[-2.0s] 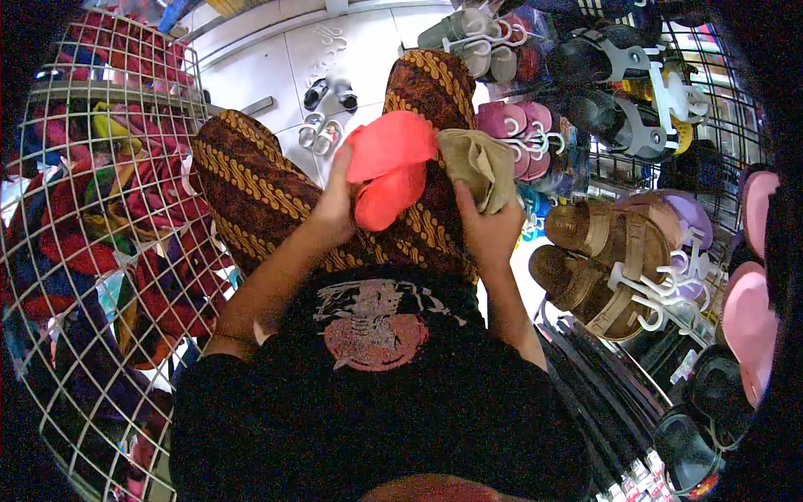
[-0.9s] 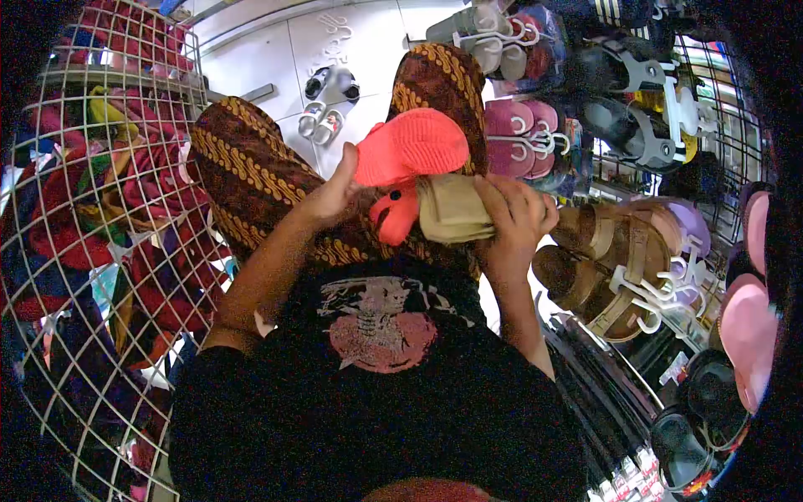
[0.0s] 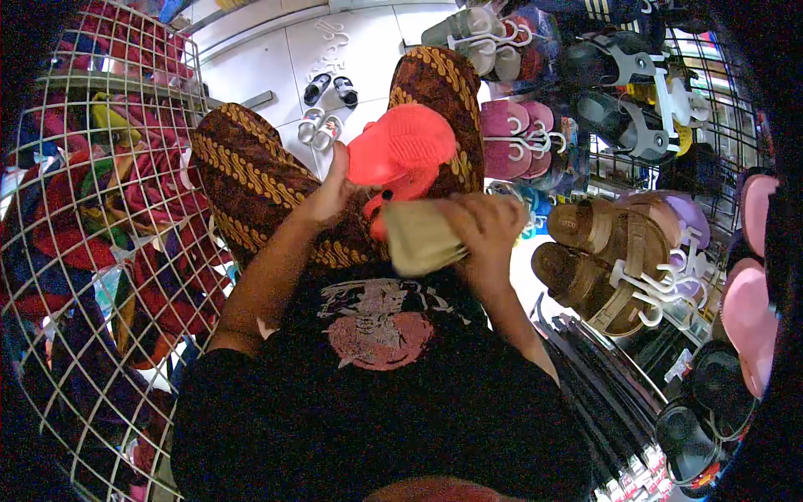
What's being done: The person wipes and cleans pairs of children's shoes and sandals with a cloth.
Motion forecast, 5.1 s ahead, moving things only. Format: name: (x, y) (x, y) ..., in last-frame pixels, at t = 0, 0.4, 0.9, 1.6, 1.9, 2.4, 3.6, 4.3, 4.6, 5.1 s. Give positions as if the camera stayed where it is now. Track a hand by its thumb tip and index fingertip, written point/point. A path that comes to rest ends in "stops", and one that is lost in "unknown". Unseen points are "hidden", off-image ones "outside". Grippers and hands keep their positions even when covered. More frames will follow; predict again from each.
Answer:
red children's clog: (398, 141) (354, 97) (428, 160) (429, 165) (435, 165) (438, 166) (452, 158) stops
red children's clog: (388, 200) (366, 150) (391, 134) (396, 141) stops
folded khaki cloth: (423, 236) (448, 196) (481, 180) (468, 196) (467, 200) (447, 258) (414, 237) (416, 235) stops
right hand: (456, 231)/(443, 207) (460, 210)/(472, 179) (477, 192)/(487, 175) (463, 191)/(482, 177) (463, 198)/(478, 180) (455, 219)/(465, 206) (441, 217)/(440, 196) stops

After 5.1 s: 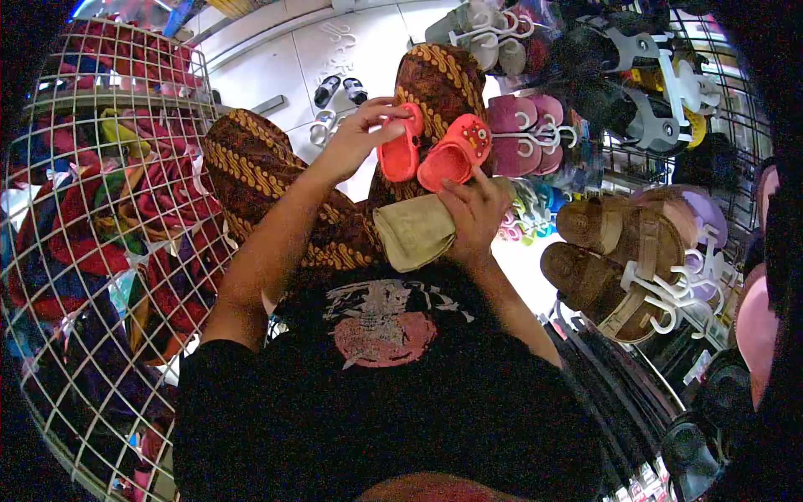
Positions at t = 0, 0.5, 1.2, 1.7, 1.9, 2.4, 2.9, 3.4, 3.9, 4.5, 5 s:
red children's clog: (455, 153) (455, 154) (455, 153) (453, 147) (451, 144) (454, 136) (464, 158) (466, 159) (451, 170) stops
red children's clog: (400, 143) (398, 162) (395, 161) (404, 188) (399, 181) (418, 200) (418, 233) (418, 231) (391, 190) (404, 204) (384, 181)
folded khaki cloth: (415, 231) (418, 233) (416, 232) (444, 225) (455, 208) (508, 175) (490, 185) (494, 196) (522, 203) (497, 178) (496, 172)
left hand: (401, 128)/(404, 113) (394, 164)/(407, 135) (403, 151)/(399, 143) (428, 162)/(426, 129) (446, 155)/(461, 108) (446, 163)/(446, 101) (455, 205)/(458, 134) (455, 200)/(472, 143) (419, 183)/(453, 146) (439, 164)/(452, 125) (442, 164)/(457, 128)
right hand: (442, 213)/(442, 193) (435, 214)/(444, 192) (435, 218)/(442, 193) (442, 211)/(455, 180) (446, 208)/(457, 175) (488, 189)/(497, 169) (488, 221)/(505, 193) (499, 227)/(514, 203) (503, 223)/(517, 193) (483, 187)/(505, 173) (480, 183)/(506, 177)

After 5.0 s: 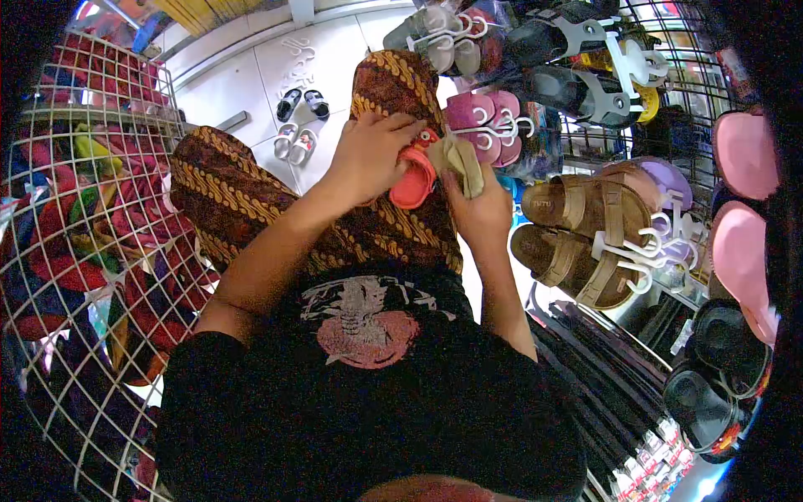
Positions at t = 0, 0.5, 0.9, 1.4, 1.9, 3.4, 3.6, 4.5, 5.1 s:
red children's clog: (415, 171) (366, 111) (247, 71) (248, 70) (250, 66) (252, 66) (245, 67) (234, 67) (233, 64)
red children's clog: (351, 180) (329, 157) (272, 106) (281, 104) (281, 105) (292, 105) (285, 106) (266, 94) (265, 92)
folded khaki cloth: (458, 163) (441, 101) (320, 28) (291, 55) (291, 65) stops
left hand: (406, 160)/(418, 124) (345, 113)/(353, 84) (243, 72)/(273, 64) (253, 72)/(274, 72) (260, 66)/(274, 65) (254, 66)/(278, 71) (246, 72)/(273, 73) (240, 66)/(260, 54) (240, 63)/(261, 52)
right hand: (444, 175)/(468, 168) (427, 110)/(450, 96) (315, 35)/(326, 19) (288, 68)/(299, 61) (287, 77)/(299, 74) (296, 80)/(302, 70) (296, 76)/(301, 68) (290, 71)/(292, 73) (286, 76)/(289, 76)

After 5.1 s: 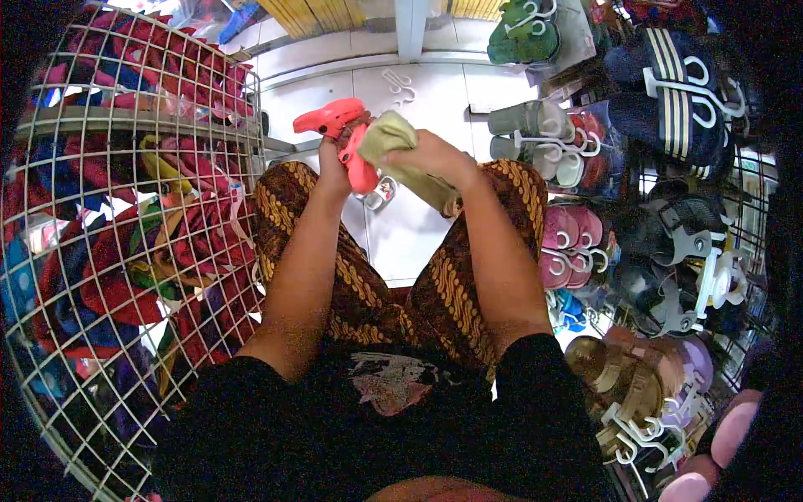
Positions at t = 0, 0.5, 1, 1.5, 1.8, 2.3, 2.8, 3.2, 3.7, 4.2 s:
red children's clog: (329, 117) (329, 119) (334, 117) (332, 120) (340, 118) (330, 120) (341, 119) stops
red children's clog: (359, 161) (358, 163) (369, 152) (364, 154) (369, 156) (359, 157) (367, 159) (363, 162) (370, 155) (375, 156)
folded khaki cloth: (390, 141) (389, 143) (401, 129) (397, 129) (399, 129) (382, 144) (389, 134) (387, 142) (394, 135) (396, 121)
right hand: (385, 158)/(387, 151) (380, 160)/(380, 153) (387, 140)/(391, 135) (386, 133)/(398, 130) (387, 124)/(403, 134) (374, 146)/(390, 147) (383, 135)/(396, 142) (380, 139)/(398, 149) (386, 128)/(399, 123) (391, 120)/(413, 125)

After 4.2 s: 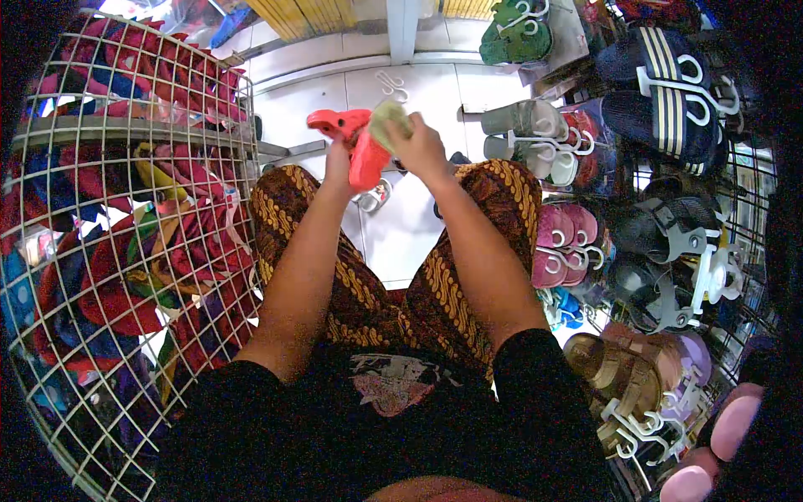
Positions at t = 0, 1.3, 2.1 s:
red children's clog: (339, 122) (318, 128) (335, 120)
red children's clog: (369, 159) (351, 161) (365, 158)
folded khaki cloth: (390, 124) (361, 144) (382, 126)
right hand: (385, 123)/(407, 127) (366, 141)/(384, 137) (381, 123)/(396, 129)

